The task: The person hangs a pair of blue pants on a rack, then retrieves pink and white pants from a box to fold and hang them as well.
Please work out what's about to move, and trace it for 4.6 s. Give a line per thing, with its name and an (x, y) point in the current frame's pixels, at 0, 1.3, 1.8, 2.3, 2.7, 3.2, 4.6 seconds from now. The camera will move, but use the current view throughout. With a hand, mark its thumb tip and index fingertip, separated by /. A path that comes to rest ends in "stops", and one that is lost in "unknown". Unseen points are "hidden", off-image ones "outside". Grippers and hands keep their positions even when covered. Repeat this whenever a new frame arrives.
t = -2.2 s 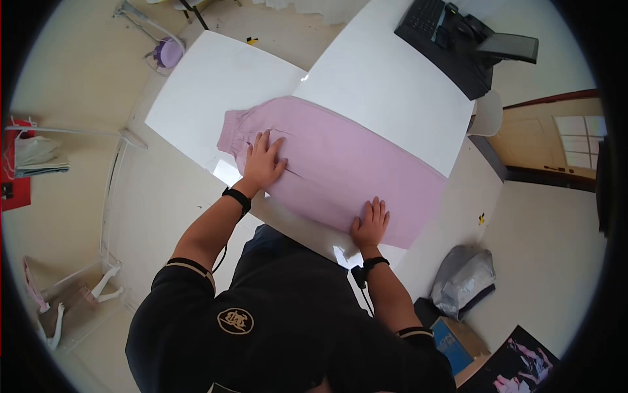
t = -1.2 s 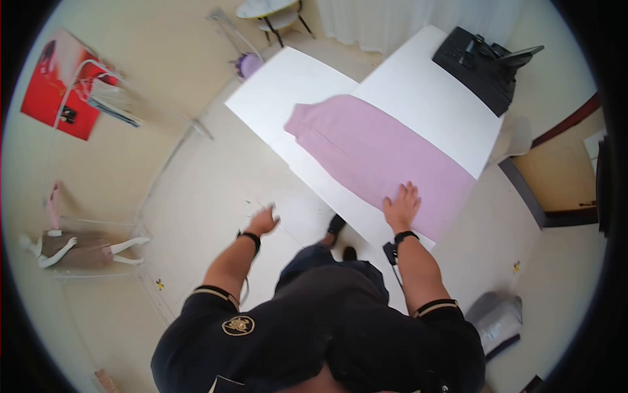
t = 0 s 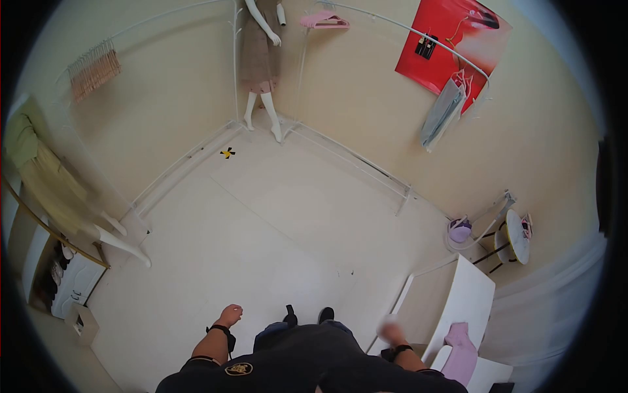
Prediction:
left hand: (241, 309)/(242, 309) (207, 223)/(208, 228) (212, 161)/(213, 165) (238, 136)/(238, 141) (246, 123)/(245, 127) (270, 81)/(270, 82) (317, 28)/(316, 23)
right hand: (383, 327)/(383, 327) (322, 210)/(324, 217) (315, 182)/(316, 187) (338, 139)/(337, 142) (328, 52)/(329, 53) (337, 33)/(338, 33) (352, 29)/(354, 28)

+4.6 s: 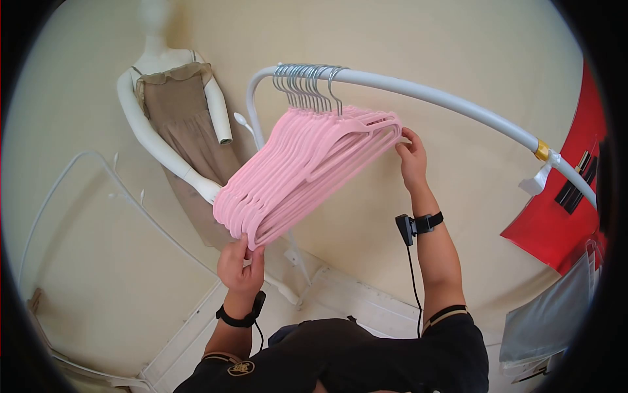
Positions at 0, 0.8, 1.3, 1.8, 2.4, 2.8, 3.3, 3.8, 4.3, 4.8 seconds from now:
pink hanger: (329, 167) (339, 285) (315, 343) (333, 388) outside outside hidden hidden hidden hidden
left hand: (260, 246)/(245, 234) (262, 293)/(268, 290) (262, 310)/(270, 314) (313, 333)/(320, 340) outside outside unknown
right hand: (397, 145)/(402, 130) (406, 272)/(412, 272) (365, 377)/(367, 382) outside outside outside unknown

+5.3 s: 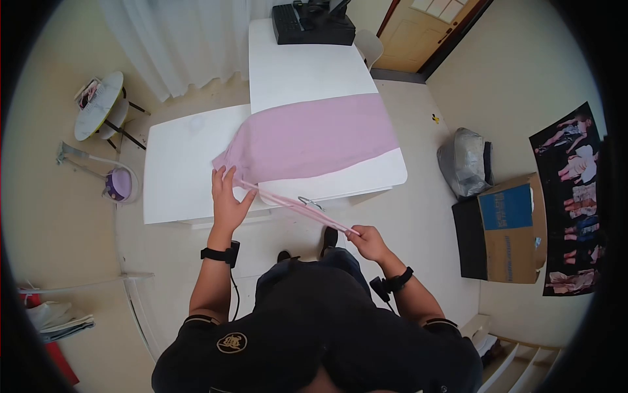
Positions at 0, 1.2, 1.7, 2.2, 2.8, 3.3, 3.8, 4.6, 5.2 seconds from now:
pink pants: (309, 139) (309, 139) (321, 134) (293, 140) (287, 137) (270, 139) (256, 156) (296, 149) (304, 157)
pink hanger: (296, 206) (322, 129) (320, 132) (320, 134) (320, 134) (329, 131) (314, 131) (372, 126) (381, 139)
left hand: (250, 191)/(233, 169) (326, 138)/(322, 122) (319, 136)/(316, 120) (323, 135)/(318, 119) (317, 137)/(312, 129) (217, 131)/(214, 118) (221, 193)/(224, 200) (236, 188)/(239, 187) (226, 179)/(221, 174)
right hand: (347, 235)/(349, 242) (395, 150)/(400, 157) (394, 128)/(394, 128) (325, 155)/(318, 149) (321, 146)/(318, 143) (329, 136)/(331, 140) (314, 137)/(314, 141) (376, 127)/(368, 123) (384, 136)/(375, 131)

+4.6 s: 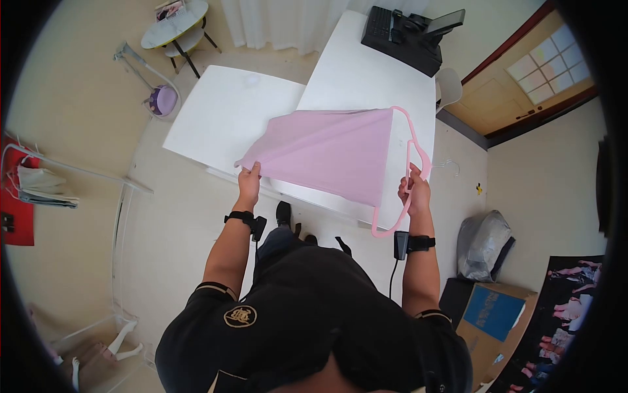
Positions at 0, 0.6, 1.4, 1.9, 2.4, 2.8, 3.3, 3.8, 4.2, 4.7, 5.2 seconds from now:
pink pants: (329, 153) (332, 166) (188, 182) (132, 261) (126, 256) (110, 251) (91, 257) (60, 250) (36, 219) (41, 206) (42, 197)
pink hanger: (410, 169) (412, 189) (180, 180) (113, 255) (89, 242) (74, 236) (61, 249) (36, 246) (14, 215) (20, 202) (18, 190)
left hand: (255, 161)/(259, 161) (249, 149)/(247, 142) (142, 240)/(144, 235) (105, 278)/(90, 274) (88, 285)/(86, 278) (78, 285)/(80, 281) (67, 295)/(67, 292) (35, 267)/(35, 264) (14, 227)/(14, 226) (20, 209)/(18, 212) (63, 243)/(58, 244)
right hand: (413, 173)/(409, 165) (416, 186)/(410, 176) (152, 194)/(152, 171) (115, 262)/(117, 260) (81, 208)/(80, 205) (65, 196)/(62, 176) (62, 223)/(62, 220) (34, 233)/(32, 228) unknown

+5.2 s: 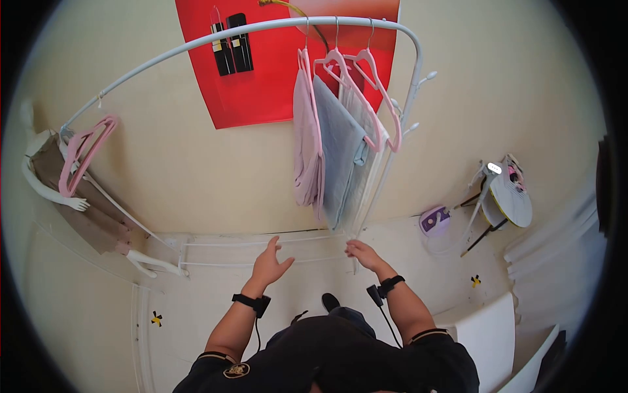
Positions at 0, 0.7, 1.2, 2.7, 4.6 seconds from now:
left hand: (291, 260)/(275, 238) (258, 340)/(256, 340) (309, 373)/(307, 370) outside unknown
right hand: (348, 247)/(345, 243) outside outside outside unknown

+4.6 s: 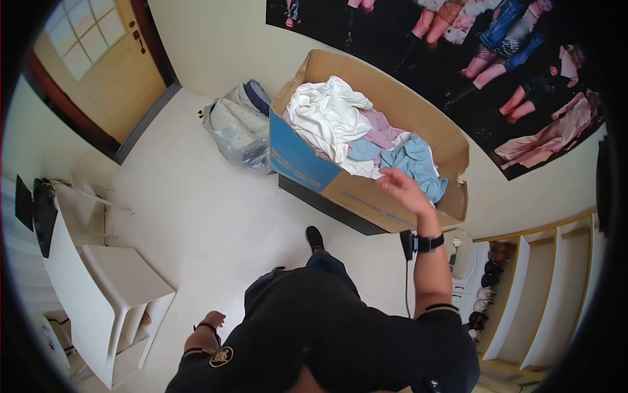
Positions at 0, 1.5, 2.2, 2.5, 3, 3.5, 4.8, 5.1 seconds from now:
white pants: (329, 116) (230, 144) (174, 307) (165, 298) (156, 276) (95, 273) (65, 278) (66, 274)
left hand: (227, 319)/(226, 320) (209, 237)/(190, 215) (193, 337)/(152, 325) (200, 360)/(191, 350) (153, 333)/(142, 329) (92, 321)/(88, 312) (58, 310)/(60, 308) (56, 306)/(61, 305)
right hand: (383, 185)/(379, 174) (278, 244)/(250, 248) (184, 332)/(154, 303) (146, 314)/(141, 308) (105, 271)/(96, 289) (65, 217)/(64, 225) (42, 236)/(42, 231) (47, 225)/(48, 226)

